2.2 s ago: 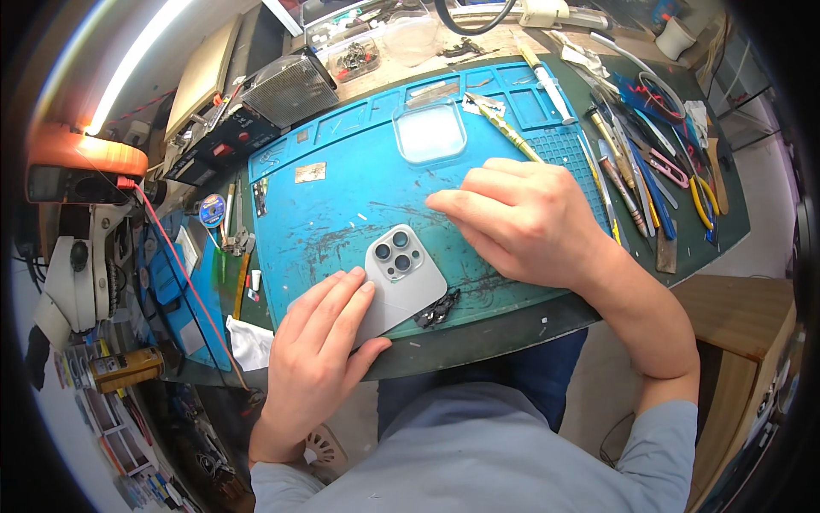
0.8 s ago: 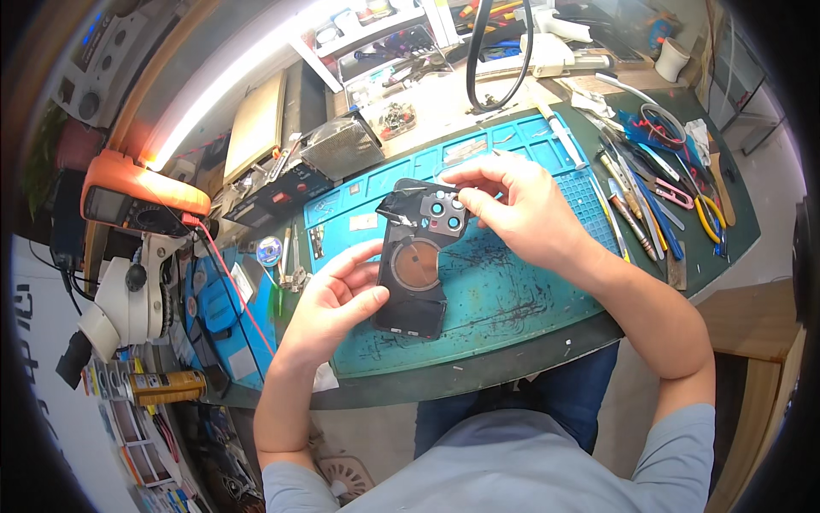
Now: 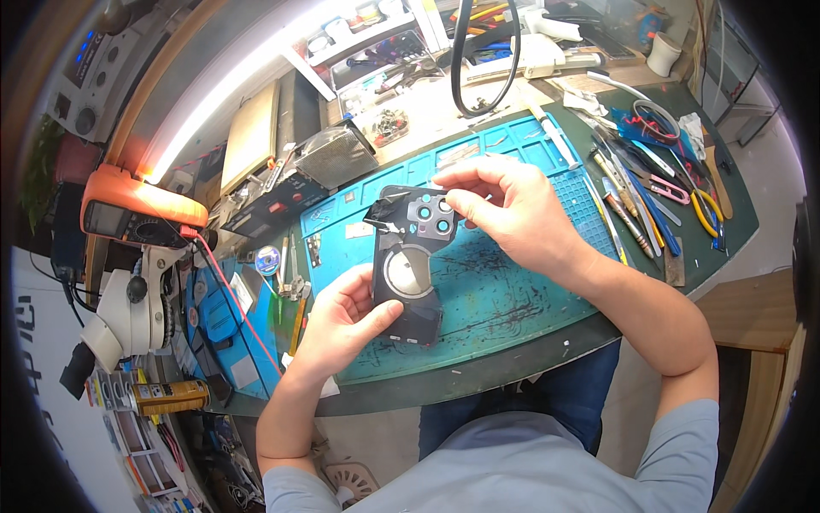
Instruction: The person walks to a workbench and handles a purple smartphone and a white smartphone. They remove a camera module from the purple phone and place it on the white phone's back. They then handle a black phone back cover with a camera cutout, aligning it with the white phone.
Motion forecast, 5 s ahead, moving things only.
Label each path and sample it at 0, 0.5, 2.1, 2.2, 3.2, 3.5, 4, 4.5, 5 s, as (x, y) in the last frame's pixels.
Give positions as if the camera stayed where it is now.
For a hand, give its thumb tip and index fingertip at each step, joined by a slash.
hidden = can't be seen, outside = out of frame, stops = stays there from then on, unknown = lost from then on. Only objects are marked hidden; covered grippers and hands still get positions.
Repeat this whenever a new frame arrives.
broken phone back cover, white outside and black inside: (409, 265) (404, 281) (405, 290) (405, 290) (406, 285) (405, 284) (405, 284) (405, 283) (408, 259)
left hand: (400, 305)/(399, 270) (392, 303)/(394, 274) (382, 298)/(386, 292) (382, 299)/(386, 292) (382, 296)/(394, 269) (381, 289)/(393, 265) (377, 287)/(389, 262) (367, 281)/(384, 260) (360, 277)/(383, 254)
right hand: (455, 200)/(442, 187) (447, 215)/(433, 196) (444, 229)/(428, 212) (444, 229)/(428, 211) (446, 221)/(429, 208) (447, 221)/(429, 207) (449, 218)/(431, 206) (452, 213)/(432, 205) (464, 190)/(444, 180)

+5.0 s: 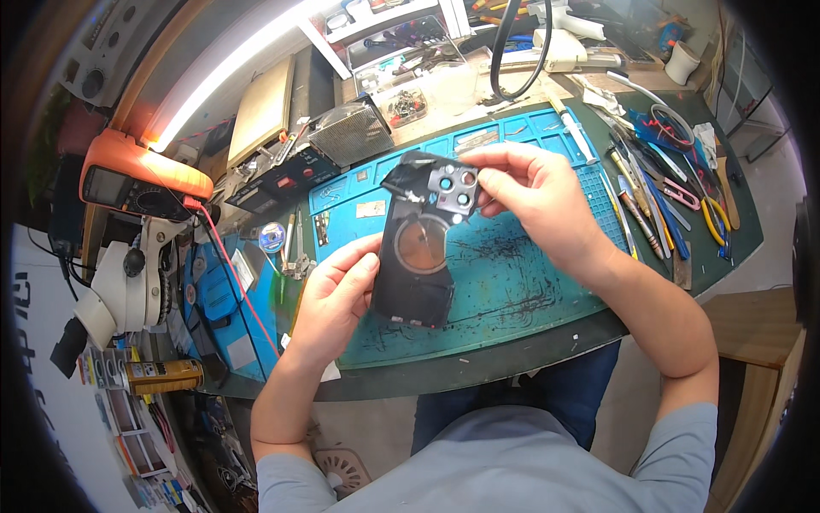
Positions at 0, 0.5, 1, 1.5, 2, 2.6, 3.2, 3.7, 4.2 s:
broken phone back cover, white outside and black inside: (422, 241) (428, 226) (428, 226) (389, 209) (378, 211) (367, 226) (373, 229) (379, 229) (380, 226)
left hand: (371, 256)/(395, 235) (379, 262)/(399, 239) (381, 263)/(399, 242) (380, 265)/(371, 225) (381, 262)/(370, 224) (386, 266)/(374, 228) (384, 263)/(376, 227) (394, 271)/(381, 225) (394, 271)/(379, 231)
right hand: (484, 175)/(464, 163) (495, 161)/(473, 148) (495, 160)/(473, 149) (471, 173)/(452, 178) (440, 274)/(427, 263) (439, 291)/(423, 279) (440, 270)/(428, 268) (437, 266)/(439, 265) (439, 266)/(445, 267)

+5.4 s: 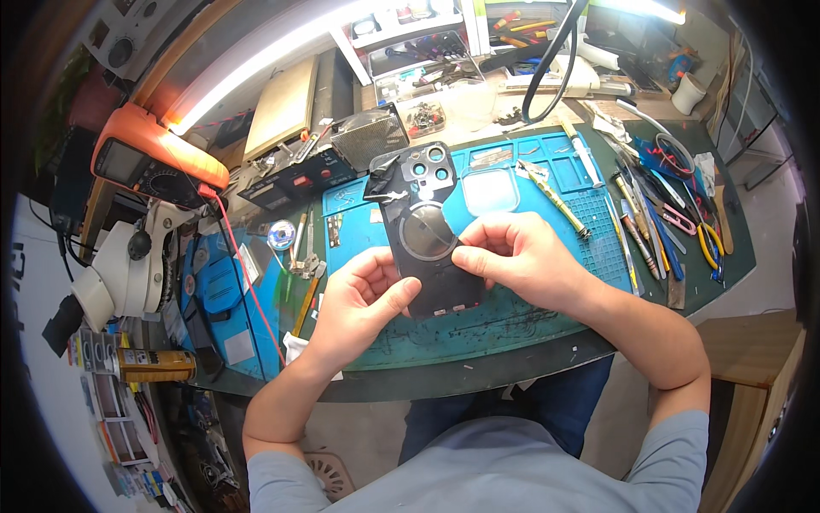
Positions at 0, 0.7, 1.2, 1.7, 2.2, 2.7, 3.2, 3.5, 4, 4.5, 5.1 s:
broken phone back cover, white outside and black inside: (425, 231) (431, 238) (417, 305) (416, 315) (415, 309) (407, 292) (381, 298) (382, 300) (378, 302) (411, 293) (424, 321)
left hand: (416, 285)/(415, 258) (407, 280)/(417, 251) (410, 293)/(413, 258) (415, 298)/(414, 267) (418, 297)/(419, 268) (406, 296)/(398, 269) (393, 328)/(403, 330) (396, 326)/(406, 330) (379, 307)/(348, 291) (394, 273)/(395, 252) (401, 290)/(399, 271)
right hand: (460, 260)/(457, 261) (464, 240)/(455, 236) (460, 261)/(441, 247) (458, 275)/(438, 258) (463, 268)/(440, 252) (466, 271)/(442, 249) (472, 289)/(457, 298) (472, 287)/(457, 293) (459, 297)/(427, 261) (458, 257)/(440, 248) (454, 276)/(435, 272)

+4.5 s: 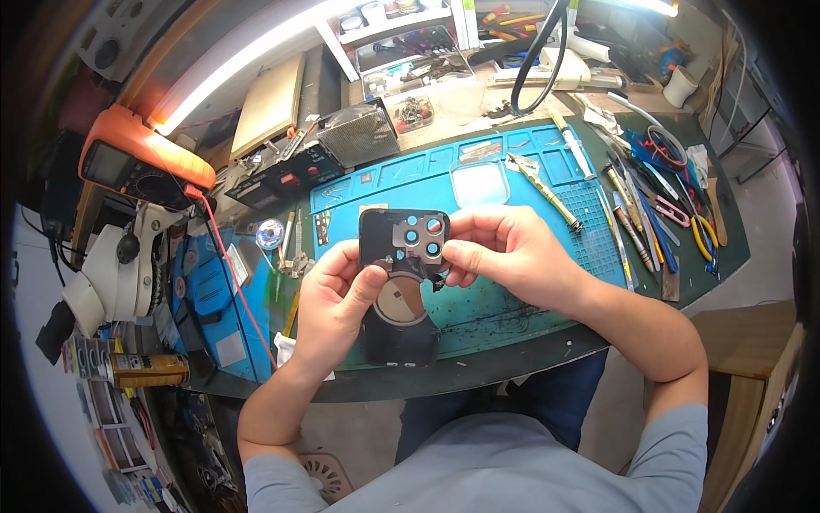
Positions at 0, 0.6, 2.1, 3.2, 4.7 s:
broken phone back cover, white outside and black inside: (401, 290) (415, 318) (423, 304) (427, 313) (415, 312)
left hand: (383, 270)/(384, 248) (391, 287)/(389, 267) (376, 264)/(388, 239) (379, 272)/(384, 245) (391, 277)/(393, 253)
right hand: (448, 252)/(430, 243) (445, 272)/(425, 268) (451, 250)/(433, 248) (450, 251)/(436, 255) (448, 261)/(432, 258)

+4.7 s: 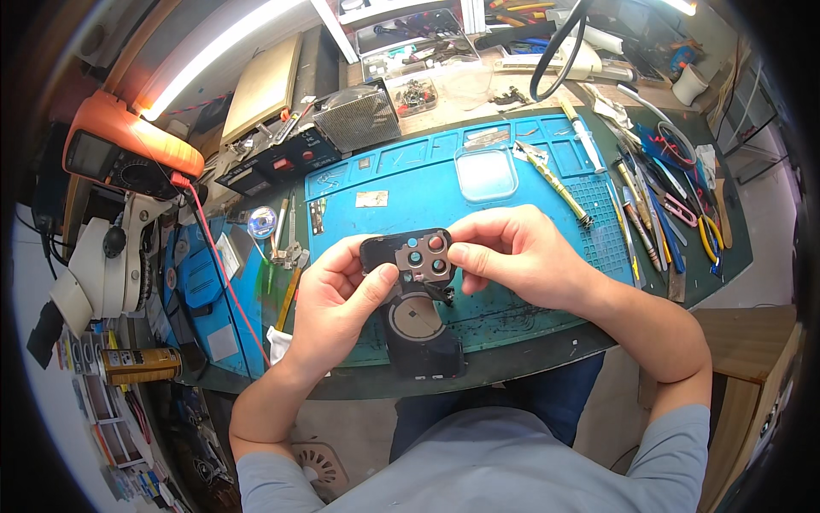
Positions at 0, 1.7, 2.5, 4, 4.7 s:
broken phone back cover, white outside and black inside: (415, 308) (418, 307) (418, 305) (396, 241) (408, 247)
left hand: (390, 271)/(393, 245) (392, 272)/(395, 248) (390, 269)/(395, 244) (362, 236)/(375, 206) (369, 240)/(373, 213)
right hand: (452, 254)/(435, 250) (454, 253)/(443, 255) (454, 249)/(444, 255) (429, 188)/(413, 180) (449, 205)/(425, 191)

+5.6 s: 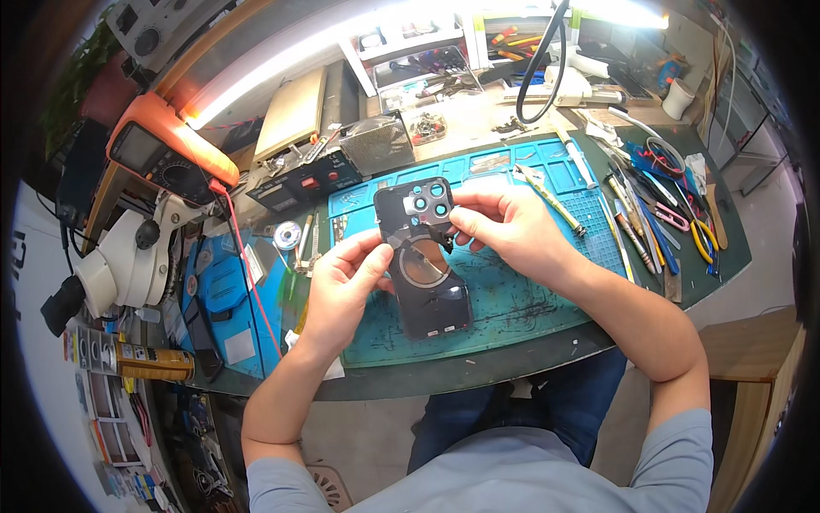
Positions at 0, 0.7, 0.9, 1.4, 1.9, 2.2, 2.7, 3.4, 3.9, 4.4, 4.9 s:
broken phone back cover, white outside and black inside: (423, 259) (425, 280) (420, 285) (420, 291) (417, 276) (421, 242) (427, 229) (424, 236) (423, 234) (433, 228) (433, 227)
left hand: (386, 250)/(394, 234) (376, 240)/(382, 216) (376, 241)/(380, 219) (376, 245)/(383, 226) (376, 239)/(388, 224) (405, 266)/(409, 239) (413, 278)/(415, 241) (419, 278)/(419, 244) (415, 274)/(418, 245) (391, 252)/(404, 234) (399, 259)/(407, 241)
right hand: (457, 216)/(439, 208) (449, 233)/(433, 228) (448, 242)/(430, 237) (448, 246)/(431, 241) (449, 235)/(434, 228) (463, 207)/(449, 198) (472, 190)/(457, 182) (468, 197)/(452, 187) (467, 197)/(452, 187) (474, 188)/(460, 180) (476, 185)/(460, 176)

